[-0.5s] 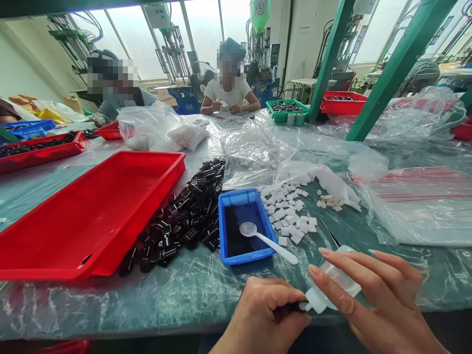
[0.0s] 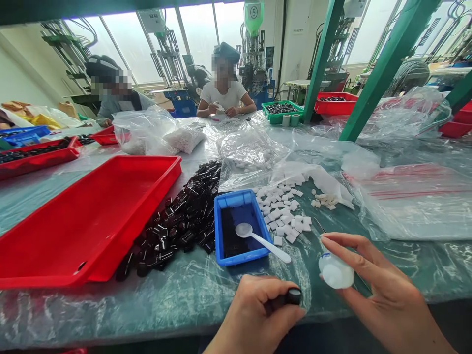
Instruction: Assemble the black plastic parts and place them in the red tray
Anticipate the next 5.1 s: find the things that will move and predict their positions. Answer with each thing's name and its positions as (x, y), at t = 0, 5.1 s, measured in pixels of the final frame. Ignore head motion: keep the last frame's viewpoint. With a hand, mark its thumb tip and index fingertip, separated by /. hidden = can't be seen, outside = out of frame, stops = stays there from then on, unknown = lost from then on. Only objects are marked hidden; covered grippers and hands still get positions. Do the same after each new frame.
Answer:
translucent glue bottle: (336, 270) (399, 262)
right hand: (337, 267)/(321, 244) (409, 285)/(362, 241)

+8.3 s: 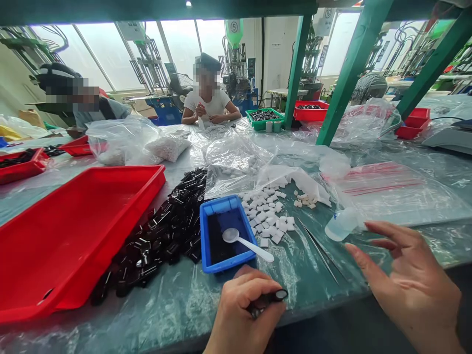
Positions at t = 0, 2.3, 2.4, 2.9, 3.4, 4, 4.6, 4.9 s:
translucent glue bottle: (344, 223) (346, 194) stops
right hand: (351, 242)/(365, 221) (340, 203)/(347, 204) (330, 209)/(333, 214) (304, 203)/(303, 193) (305, 199)/(305, 200) (292, 292)/(279, 294) (293, 293)/(284, 302) (289, 291)/(288, 308)

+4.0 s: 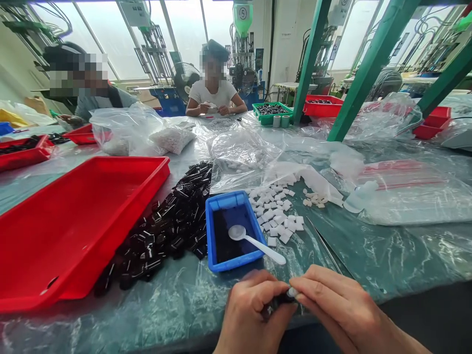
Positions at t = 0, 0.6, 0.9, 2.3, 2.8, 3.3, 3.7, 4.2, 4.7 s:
left hand: (286, 300)/(292, 303) (291, 299)/(296, 304) (291, 299)/(296, 306) (289, 300)/(298, 307) (290, 301)/(297, 311) (289, 299)/(296, 311) (287, 302)/(292, 293) (287, 296)/(283, 276) (284, 288)/(276, 285)
right hand: (306, 297)/(291, 298) (307, 298)/(295, 306) (303, 296)/(299, 313) (315, 309)/(291, 297) (315, 317)/(290, 294) (309, 307)/(287, 293) (312, 269)/(294, 261) (302, 202)/(302, 197) (304, 202)/(306, 198)

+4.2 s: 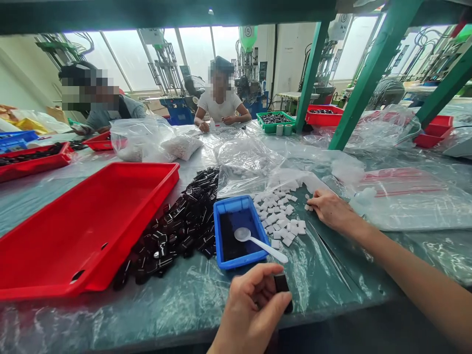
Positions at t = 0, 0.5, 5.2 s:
handful of black plastic parts: (282, 289) (282, 298) (55, 285)
left hand: (290, 292)/(287, 274) (287, 282)/(279, 282) (76, 273)/(70, 256)

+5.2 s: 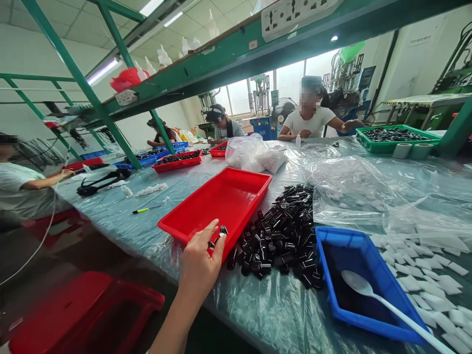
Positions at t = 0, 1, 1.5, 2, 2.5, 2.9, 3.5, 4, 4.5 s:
handful of black plastic parts: (218, 237) (237, 226) (237, 226) (237, 226) hidden hidden hidden hidden hidden
black plastic shell: hidden (309, 292) (358, 325) (375, 345) outside outside outside outside outside
left hand: (223, 234)/(218, 220) (316, 285)/(309, 288) (352, 299)/(360, 318) (371, 323)/(377, 335) outside outside outside outside outside

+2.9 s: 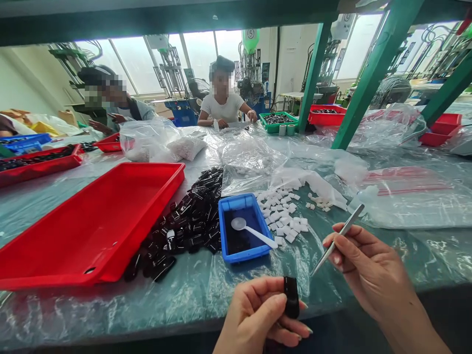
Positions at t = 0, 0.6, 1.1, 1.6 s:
metal tweezers: (337, 240) (311, 244) (309, 246) (306, 247)
left hand: (295, 289)/(298, 287) (313, 316)/(304, 290) (313, 319)/(307, 292) (310, 322)/(309, 296)
right hand: (334, 237)/(334, 230) (306, 242)/(306, 240) (303, 247)/(303, 244) (301, 247)/(301, 245)

